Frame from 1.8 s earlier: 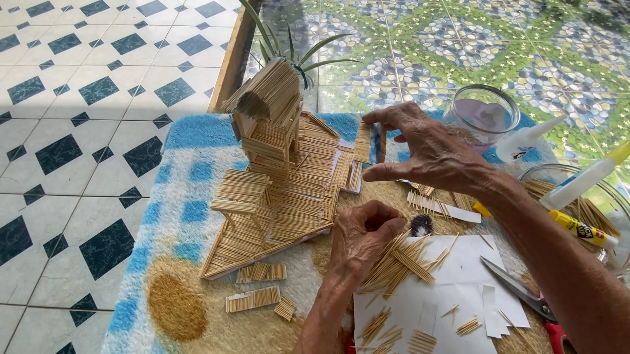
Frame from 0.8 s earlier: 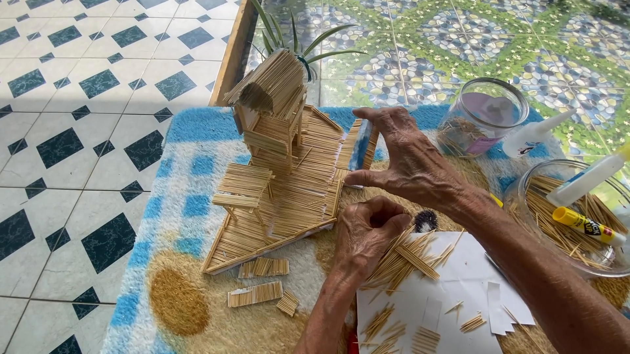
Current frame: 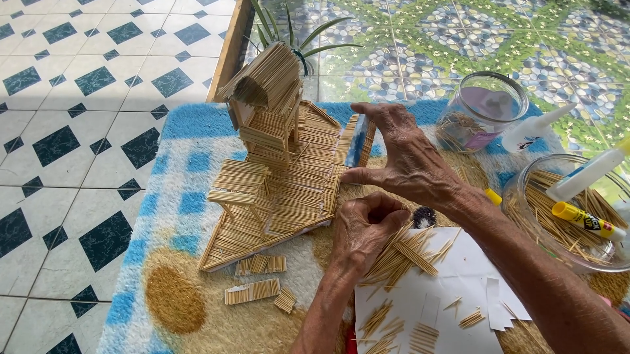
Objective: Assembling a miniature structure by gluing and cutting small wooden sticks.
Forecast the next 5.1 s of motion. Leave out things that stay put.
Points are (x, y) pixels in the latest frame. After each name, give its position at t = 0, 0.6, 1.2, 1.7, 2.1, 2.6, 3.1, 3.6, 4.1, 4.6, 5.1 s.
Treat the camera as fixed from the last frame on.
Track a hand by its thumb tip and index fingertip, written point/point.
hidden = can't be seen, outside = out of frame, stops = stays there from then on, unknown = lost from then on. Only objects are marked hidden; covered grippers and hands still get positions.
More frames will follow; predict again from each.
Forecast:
left hand: (408, 215)/(404, 213) (410, 218)/(406, 214) (408, 221)/(403, 211) (410, 220)/(406, 210) (411, 220)/(405, 215) (395, 217)/(390, 211) (390, 217)/(389, 213) (407, 210)/(404, 205) (410, 204)/(406, 205) (406, 205)/(401, 201) (410, 202)/(401, 199)
right hand: (339, 175)/(350, 98) (337, 169)/(349, 104) (338, 178)/(346, 113) (339, 183)/(347, 110) (353, 179)/(360, 110) (419, 224)/(415, 208) (402, 226)/(411, 201) (404, 226)/(412, 197) (408, 219)/(415, 190) (414, 215)/(415, 195) (407, 218)/(410, 188)

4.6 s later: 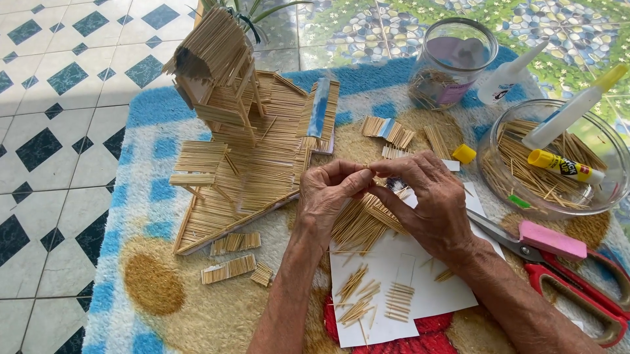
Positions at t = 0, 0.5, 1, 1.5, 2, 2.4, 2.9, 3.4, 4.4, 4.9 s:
right hand: (375, 184)/(371, 164) (370, 188)/(367, 158) (368, 189)/(366, 154) (368, 188)/(366, 155) (378, 174)/(373, 160) (381, 174)/(381, 167) (368, 237)/(366, 230) (332, 306)/(335, 296) (336, 307)/(337, 300) (323, 315)/(332, 308)

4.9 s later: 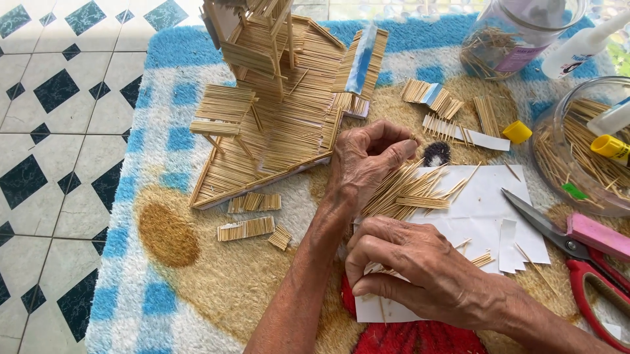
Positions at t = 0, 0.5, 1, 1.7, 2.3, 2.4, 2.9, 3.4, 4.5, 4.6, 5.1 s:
left hand: (414, 152)/(413, 141) (419, 152)/(417, 141) (421, 134)/(416, 136) (422, 139)/(415, 136) (421, 141)/(411, 136) (421, 140)/(411, 135) (418, 135)/(412, 136) (419, 139)/(413, 137) (416, 145)/(412, 137) stops
right hand: (353, 289)/(364, 283) (454, 149)/(462, 131) (440, 139)/(442, 143) (432, 142)/(428, 147) (424, 143)/(424, 148) (424, 142)/(423, 147) (413, 150)/(438, 102) (411, 152)/(419, 120) (410, 159)/(418, 122) (410, 158)/(418, 124) (444, 153)/(446, 122)

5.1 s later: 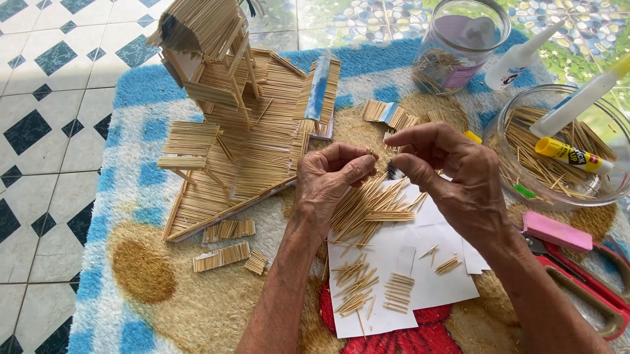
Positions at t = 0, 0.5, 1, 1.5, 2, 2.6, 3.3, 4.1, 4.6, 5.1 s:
red-handled scissors: (541, 249) (541, 249) (541, 249) (541, 249) (541, 249) (541, 249) (541, 249) (572, 269) (484, 218) (455, 199)
pink sanding block: (557, 231) (557, 231) (557, 231) (557, 231) (557, 231) (557, 231) (571, 219) (517, 214) stops
right hand: (396, 173)/(396, 144) (451, 172)/(448, 151) (473, 187)/(447, 159) (409, 158)/(375, 133) (402, 171)/(393, 143) (571, 249)/(568, 239) (572, 243)/(579, 224) (604, 330)/(588, 287) (523, 268)/(515, 217) (495, 237)/(491, 197)

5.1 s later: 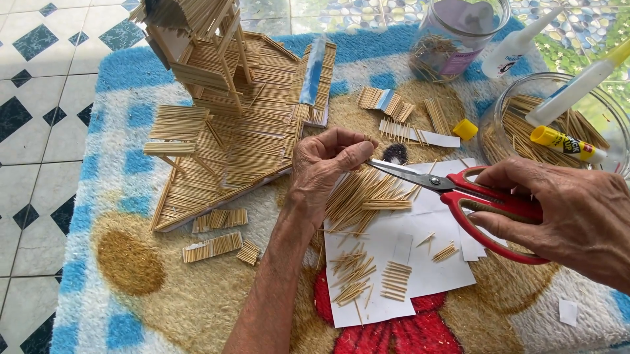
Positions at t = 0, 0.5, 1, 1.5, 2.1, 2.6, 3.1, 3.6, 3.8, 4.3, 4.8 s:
red-handled scissors: (448, 186) (450, 182) (448, 183) (452, 180) (453, 177) (476, 168) (432, 170) (429, 178) (434, 189) (521, 343) outside
left hand: (368, 154)/(364, 144) (367, 150)/(365, 139) (366, 149)/(363, 140) (365, 148)/(362, 139) (363, 149)/(361, 143) (371, 153)/(368, 140) (376, 164)/(375, 142) (387, 177)/(382, 160) (394, 185)/(391, 167) outside outside
right hand: (486, 225)/(483, 185) (490, 224)/(483, 177) (491, 221)/(484, 174) (491, 221)/(488, 172) (491, 220)/(489, 170) (486, 236)/(506, 164) (433, 240)/(455, 161) (419, 248)/(449, 172) (429, 243)/(455, 188) outside/(545, 337) outside

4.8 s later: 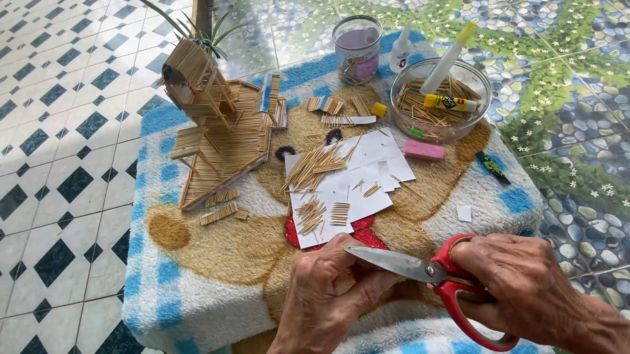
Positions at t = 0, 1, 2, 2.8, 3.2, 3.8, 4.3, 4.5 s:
red-handled scissors: (439, 272) (448, 184) (438, 183) stops
pink sanding block: (423, 150) (423, 150) (380, 290) (394, 302) (402, 297) (453, 229) (456, 244) (456, 245)
small bundle of short wooden sticks: hidden (359, 281) hidden hidden hidden hidden (373, 186) (372, 188)
left hand: (399, 284)/(394, 268) (358, 288)/(358, 282) (375, 322)/(370, 308) (380, 329)/(383, 318) (380, 323)/(375, 308) (366, 210)/(364, 214) (371, 184)/(369, 183) (370, 181)/(369, 182)
right hand: (444, 299)/(452, 272) (461, 205)/(466, 184) (398, 314)/(376, 288) (422, 323)/(391, 308) (421, 309)/(399, 295) (464, 250)/(455, 224) (466, 264)/(456, 239) (466, 265)/(457, 240)

